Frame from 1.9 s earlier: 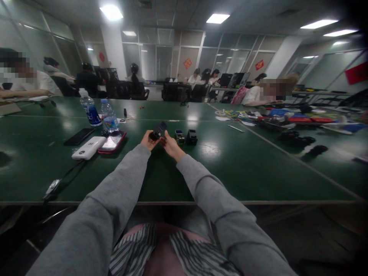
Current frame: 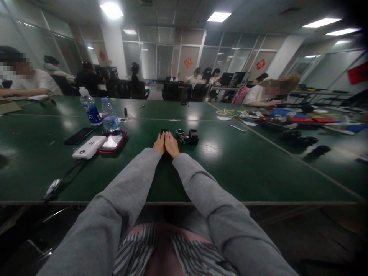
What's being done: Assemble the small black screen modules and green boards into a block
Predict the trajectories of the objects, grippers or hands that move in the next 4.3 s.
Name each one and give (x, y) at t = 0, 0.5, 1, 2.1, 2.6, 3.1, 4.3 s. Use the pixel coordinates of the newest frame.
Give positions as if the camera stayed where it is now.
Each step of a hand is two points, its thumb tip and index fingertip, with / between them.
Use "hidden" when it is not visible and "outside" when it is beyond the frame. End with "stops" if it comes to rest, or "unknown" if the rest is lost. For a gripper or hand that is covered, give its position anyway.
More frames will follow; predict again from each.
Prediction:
black plastic housing: (164, 133) (149, 131) hidden (150, 131) (150, 131) (150, 135) (153, 137)
black plastic housing: (193, 136) (193, 136) (193, 136) (193, 136) (193, 136) (193, 135) (185, 137)
screen module with green board: (182, 136) (181, 135) (177, 136) stops
left hand: (168, 144)/(166, 133) (155, 139)/(149, 126) (164, 144)/(163, 136) (165, 144)/(163, 139) (165, 144)/(163, 136) (152, 134)/(150, 131) (147, 133)/(149, 130)
right hand: (165, 132)/(166, 132) (181, 138)/(183, 132) (176, 140)/(177, 133) (171, 144)/(174, 132) (170, 143)/(174, 133) (190, 135)/(196, 131) (190, 133)/(190, 132)

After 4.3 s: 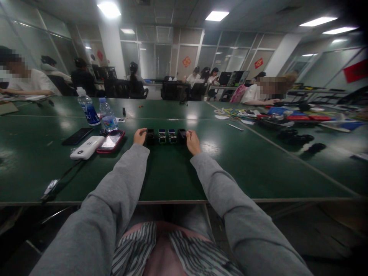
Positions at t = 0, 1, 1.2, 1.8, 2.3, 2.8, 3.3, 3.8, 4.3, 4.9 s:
left hand: (145, 133)/(146, 130) (141, 131)/(143, 128) (141, 131)/(143, 128) (137, 133)/(141, 131) (140, 134)/(142, 134) stops
right hand: (188, 132)/(188, 131) (193, 130)/(189, 134) (194, 131)/(190, 132) (195, 136)/(190, 135) (186, 136)/(184, 132) (181, 141)/(183, 133) stops

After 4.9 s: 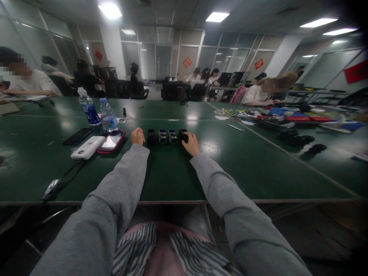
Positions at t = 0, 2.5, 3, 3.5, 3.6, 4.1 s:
black plastic housing: (183, 136) (303, 175) stops

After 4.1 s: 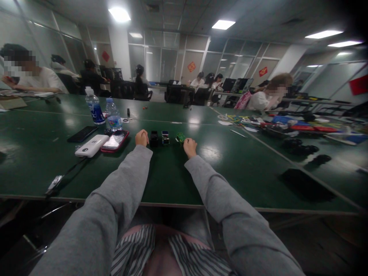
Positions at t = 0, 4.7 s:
black plastic housing: (307, 185) (239, 155)
screen module with green board: (181, 140) (237, 152)
right hand: (187, 138)/(185, 139) (235, 158)/(243, 152)

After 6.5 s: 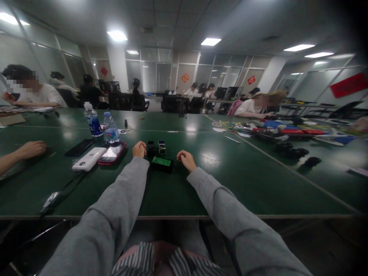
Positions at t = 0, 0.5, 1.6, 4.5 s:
screen module with green board: (162, 148) (162, 148) (167, 149) (287, 193)
left hand: (143, 146)/(146, 146) (143, 146)/(146, 147) (144, 147)/(147, 147) (153, 146)/(153, 144)
right hand: (182, 156)/(178, 156) (182, 156)/(177, 156) (170, 152)/(172, 147) (268, 168)/(281, 159)

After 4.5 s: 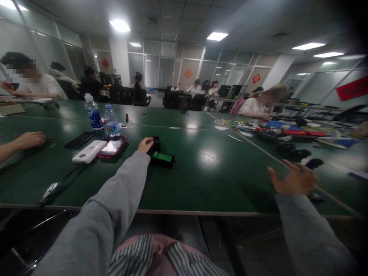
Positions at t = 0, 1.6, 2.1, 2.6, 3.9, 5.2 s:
black plastic housing: (155, 144) hidden hidden hidden (167, 148) (168, 148)
black plastic housing: (163, 160) (159, 147) (158, 146) (159, 147) (159, 152) (159, 151)
screen module with green board: (163, 156) (159, 144) (158, 143) (159, 144) (159, 149) (159, 148)
left hand: (154, 142)/(154, 140) (157, 150)/(155, 139) (157, 150)/(155, 139) (157, 150)/(155, 139) (160, 143)/(160, 140) (155, 139)/(156, 138)

